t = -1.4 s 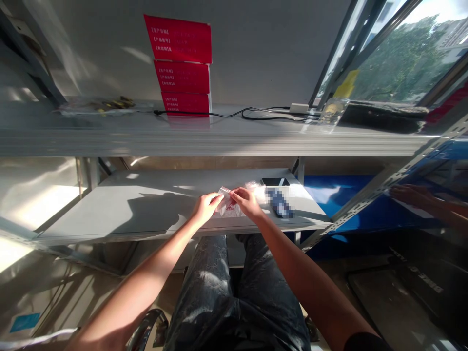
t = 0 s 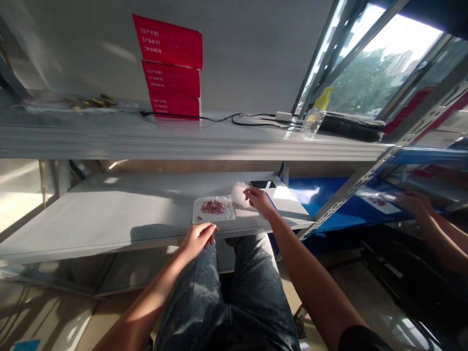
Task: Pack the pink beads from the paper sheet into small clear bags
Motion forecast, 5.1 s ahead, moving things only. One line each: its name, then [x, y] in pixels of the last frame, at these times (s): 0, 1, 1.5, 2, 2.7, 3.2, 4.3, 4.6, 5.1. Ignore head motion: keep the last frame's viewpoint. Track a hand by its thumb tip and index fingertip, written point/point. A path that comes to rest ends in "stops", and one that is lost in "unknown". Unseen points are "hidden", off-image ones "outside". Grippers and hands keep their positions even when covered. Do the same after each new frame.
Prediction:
left hand: [216, 226]/[219, 232] [217, 243]/[220, 250] [220, 249]/[222, 256] [222, 257]/[222, 264] [223, 264]/[223, 267] [226, 250]/[232, 240] [235, 263]/[230, 267] [236, 268]/[242, 256] [230, 268]/[247, 255]
right hand: [244, 193]/[244, 197] [250, 195]/[243, 192] [246, 190]/[244, 183] [242, 192]/[240, 190] [243, 189]/[242, 184] [231, 254]/[224, 242] [236, 265]/[209, 258] [228, 260]/[215, 258] [222, 268]/[221, 272]

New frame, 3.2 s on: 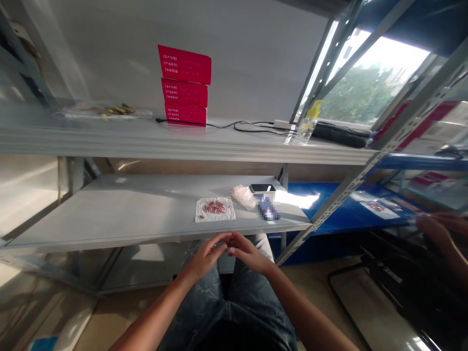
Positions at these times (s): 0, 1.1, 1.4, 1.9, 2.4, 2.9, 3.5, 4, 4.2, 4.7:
left hand: [227, 245]/[233, 237] [235, 256]/[230, 261] [236, 261]/[241, 252] [230, 260]/[247, 251] [245, 286]/[248, 254] [247, 307]/[240, 251] [244, 277]/[238, 241] [232, 254]/[225, 237] [236, 268]/[234, 254] [233, 272]/[235, 276]
right hand: [231, 248]/[225, 237] [236, 257]/[211, 251] [228, 254]/[216, 253] [223, 261]/[222, 266] [222, 262]/[223, 270] [220, 263]/[218, 270] [223, 267]/[218, 256] [217, 286]/[211, 260] [217, 291]/[207, 264] [215, 299]/[210, 263]

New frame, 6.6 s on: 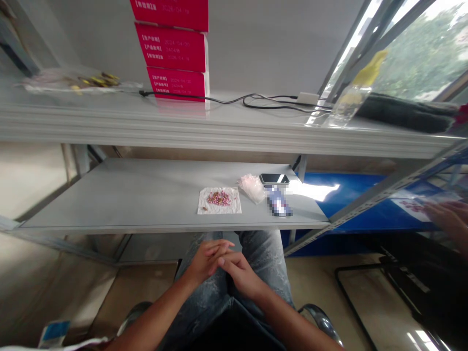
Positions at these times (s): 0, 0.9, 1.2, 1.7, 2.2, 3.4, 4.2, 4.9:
small clear zip bag: hidden hidden [246, 180] [248, 182] [247, 184] [229, 197] stops
left hand: [227, 245]/[232, 251] [202, 239]/[205, 241] [200, 237]/[202, 239] [193, 230]/[198, 234] [195, 219]/[200, 216] [201, 218]/[203, 216] [227, 248]/[232, 247] [252, 270]/[248, 273]
right hand: [216, 262]/[208, 278] [245, 203]/[242, 203] [253, 184]/[251, 177] [255, 183]/[252, 177] [255, 181]/[253, 181] [244, 192]/[240, 198] [243, 193]/[241, 197] [244, 191]/[244, 195]

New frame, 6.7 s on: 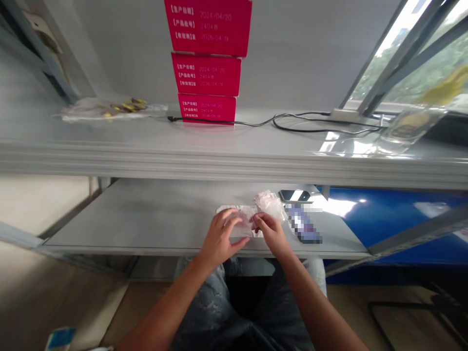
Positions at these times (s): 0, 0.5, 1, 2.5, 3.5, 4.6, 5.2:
small clear zip bag: [244, 224] [225, 228] [221, 229] [213, 229] [213, 230] [221, 234] [220, 233]
left hand: [247, 240]/[245, 223] [233, 235]/[228, 214] [227, 233]/[225, 222] [215, 231]/[217, 230] [216, 232]/[218, 230] [227, 236]/[227, 231] [227, 235]/[226, 230]
right hand: [256, 217]/[253, 222] [235, 228]/[226, 227] [235, 234]/[223, 227] [231, 235]/[223, 231] [225, 227]/[223, 228] [253, 226]/[251, 227] [258, 221]/[254, 219]

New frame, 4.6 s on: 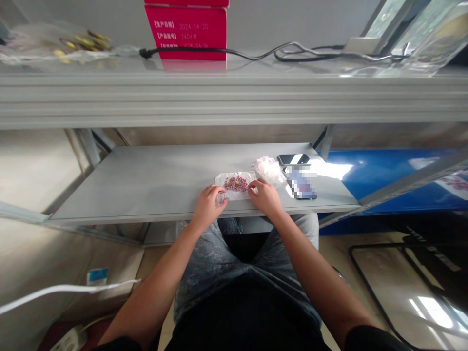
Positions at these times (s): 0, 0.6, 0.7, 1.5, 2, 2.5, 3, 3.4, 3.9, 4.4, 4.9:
small clear zip bag: [220, 197] [220, 197] [219, 197] [218, 196] [200, 195] [217, 186] [226, 192] stops
left hand: [226, 198]/[226, 194] [226, 198]/[224, 194] [226, 198]/[225, 194] [225, 197]/[224, 194] [198, 178]/[207, 183] [226, 187]/[221, 186] [230, 193]/[230, 190] stops
right hand: [251, 189]/[249, 190] [255, 183]/[252, 182] [258, 184]/[254, 182] [230, 185]/[229, 190] [251, 185]/[249, 186] [250, 186]/[249, 187] [249, 181]/[248, 183] [243, 181]/[241, 182] [250, 185]/[248, 184] [246, 183]/[244, 183] [251, 185]/[248, 185]

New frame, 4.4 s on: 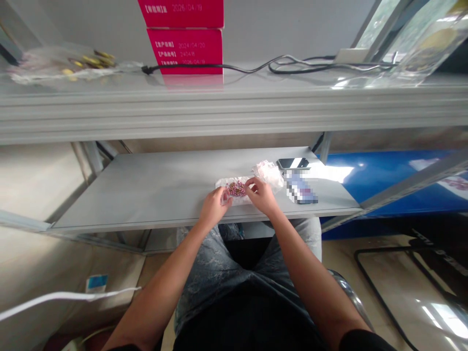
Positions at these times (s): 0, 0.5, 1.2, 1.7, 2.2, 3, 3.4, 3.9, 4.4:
small clear zip bag: [225, 198] [225, 198] [225, 198] [224, 198] [217, 199] [249, 237] [251, 228] [249, 230] [248, 233]
right hand: [245, 188]/[243, 188] [250, 190]/[248, 189] [250, 195]/[247, 194] [241, 188]/[238, 190] [249, 199]/[247, 201] [253, 227]/[253, 232] [259, 217]/[259, 222] [255, 222]/[254, 225] [252, 227]/[251, 228]

